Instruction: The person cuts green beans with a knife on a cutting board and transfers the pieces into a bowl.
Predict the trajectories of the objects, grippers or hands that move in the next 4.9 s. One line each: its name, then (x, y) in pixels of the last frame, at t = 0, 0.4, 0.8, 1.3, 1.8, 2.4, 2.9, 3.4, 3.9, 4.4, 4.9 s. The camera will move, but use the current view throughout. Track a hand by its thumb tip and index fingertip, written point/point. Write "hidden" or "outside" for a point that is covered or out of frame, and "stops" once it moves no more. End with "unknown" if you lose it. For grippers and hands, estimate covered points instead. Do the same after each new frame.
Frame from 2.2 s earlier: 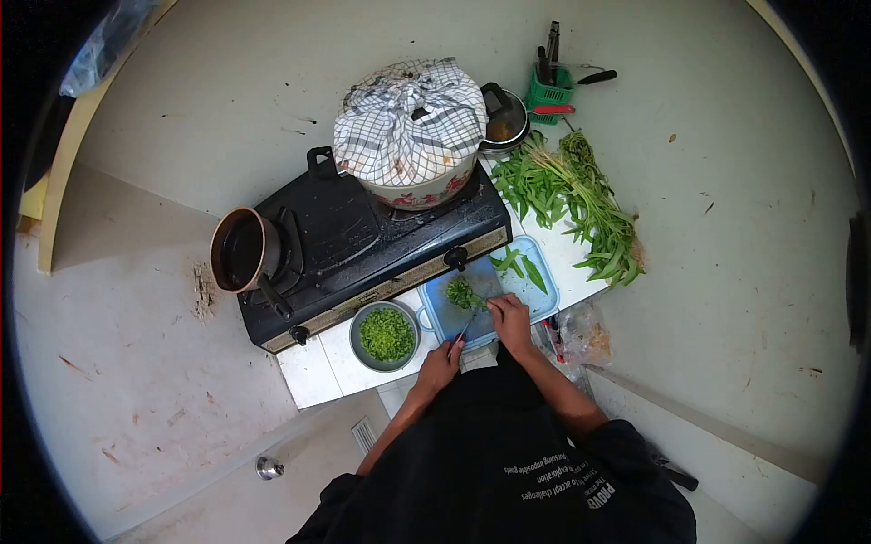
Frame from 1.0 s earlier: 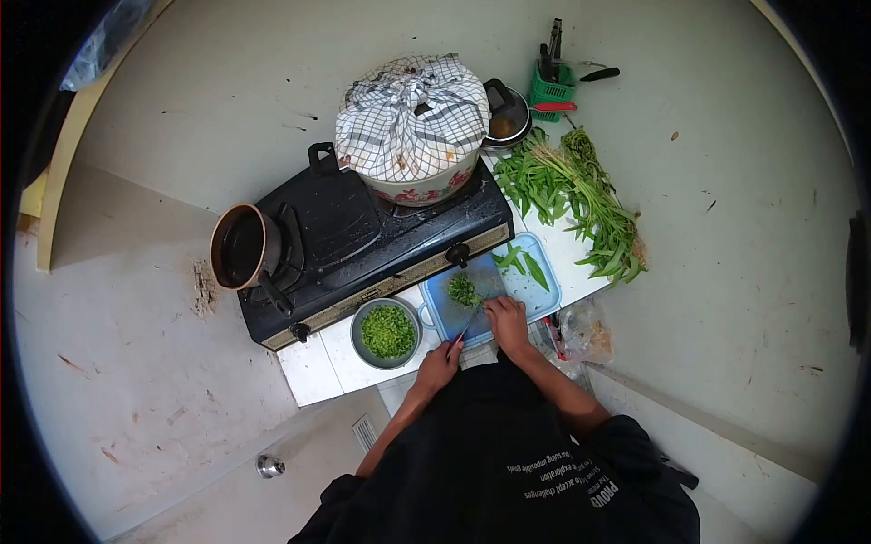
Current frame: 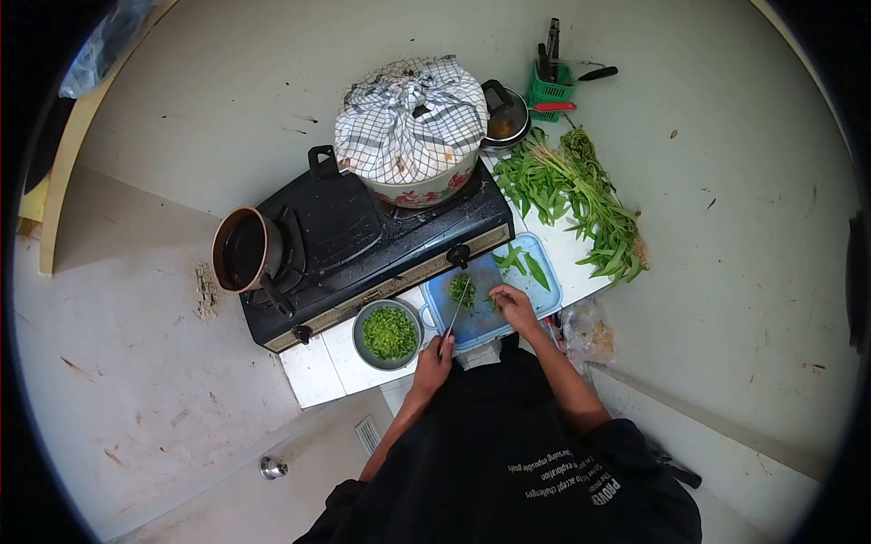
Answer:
kitchen knife: (456, 314) (454, 311) (454, 310) (482, 342) (461, 314) (458, 319) (459, 319) (459, 319) (470, 322) (482, 320) (477, 311)
small bunch of green stems: (493, 302) (499, 300) (502, 288) (511, 278) (485, 287) (480, 304) stops
left hand: (451, 339)/(447, 344) (449, 336)/(444, 343) (451, 335)/(446, 342) (477, 351)/(470, 355) (456, 333)/(451, 340) (456, 336)/(451, 345) (455, 337)/(451, 344) (456, 336)/(451, 344) (472, 340)/(468, 347) (491, 343)/(486, 352) (488, 334)/(482, 344)
right hand: (497, 298)/(489, 295) (502, 289)/(493, 287) (501, 285)/(502, 275) (521, 278)/(512, 266) (492, 293)/(484, 284) (488, 309)/(482, 302) (483, 303)/(485, 300) (486, 301)/(483, 298) (494, 307)/(481, 296) (495, 307)/(486, 302) (494, 303)/(483, 295)

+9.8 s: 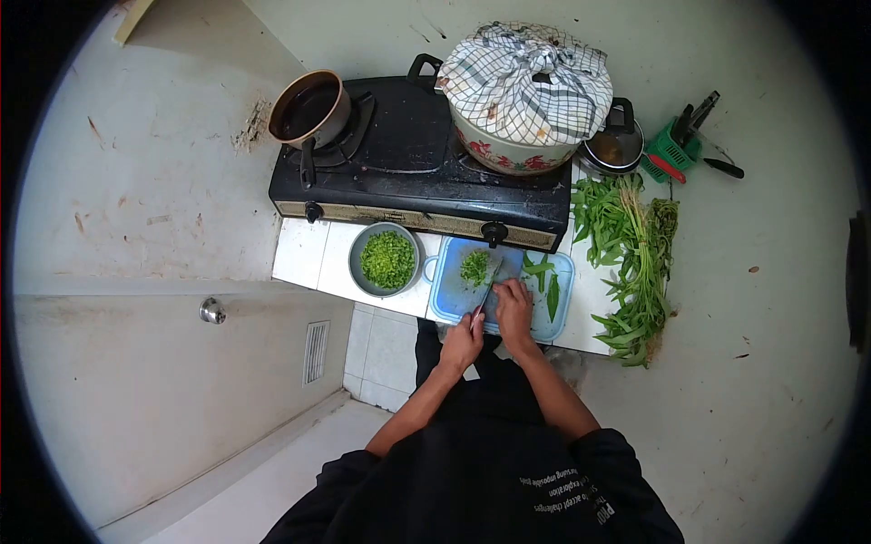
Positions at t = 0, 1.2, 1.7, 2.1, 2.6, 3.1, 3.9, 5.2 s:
right hand: (501, 294)/(497, 287) (498, 304)/(498, 288) (506, 301)/(500, 287) (506, 300)/(501, 287) (505, 295)/(508, 284) (508, 299)/(508, 288) (512, 301)/(516, 283) (512, 304)/(520, 290)

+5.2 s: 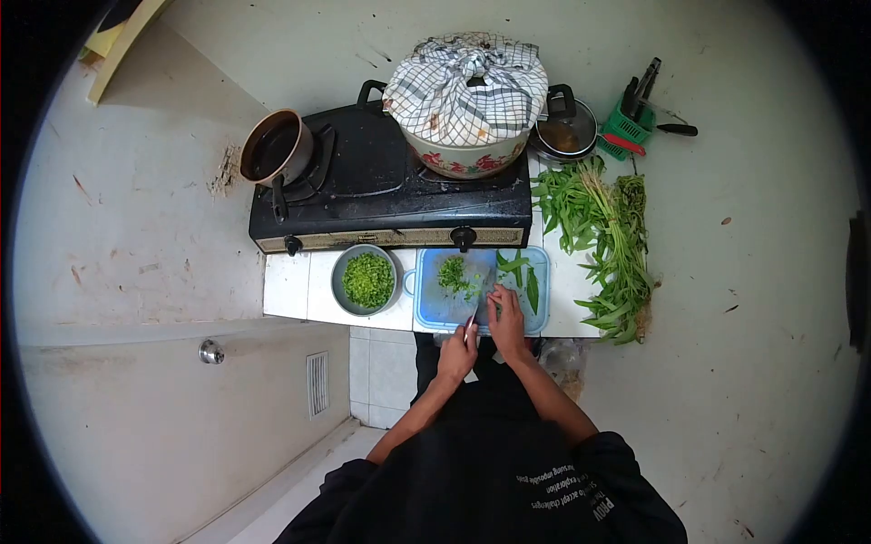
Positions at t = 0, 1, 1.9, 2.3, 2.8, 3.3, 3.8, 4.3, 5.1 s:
kitchen knife: (480, 298) (455, 292) (454, 294) (455, 291) (454, 290) (454, 290) (452, 286) (439, 293) (435, 287)
narrow green leaf: (519, 261) (523, 260) (462, 298) stops
green leaf sprig: (505, 264) (505, 264) (505, 264) (505, 264) (509, 258) (505, 258) (491, 287) (470, 307) (467, 301)
left hand: (474, 327)/(467, 334) (453, 316)/(449, 325) (451, 318)/(445, 324) (451, 317)/(444, 324) (450, 318)/(443, 324) (450, 319)/(443, 327) (444, 312)/(437, 318) (430, 312)/(421, 317) (424, 305)/(416, 310)
right hand: (492, 302)/(497, 287) (524, 260)/(522, 255) (470, 298)/(464, 287) (481, 293)/(482, 278) (511, 270)/(518, 258) (510, 265)/(513, 264) (491, 296)/(495, 290) (463, 322)/(471, 316) (465, 303)/(471, 305)

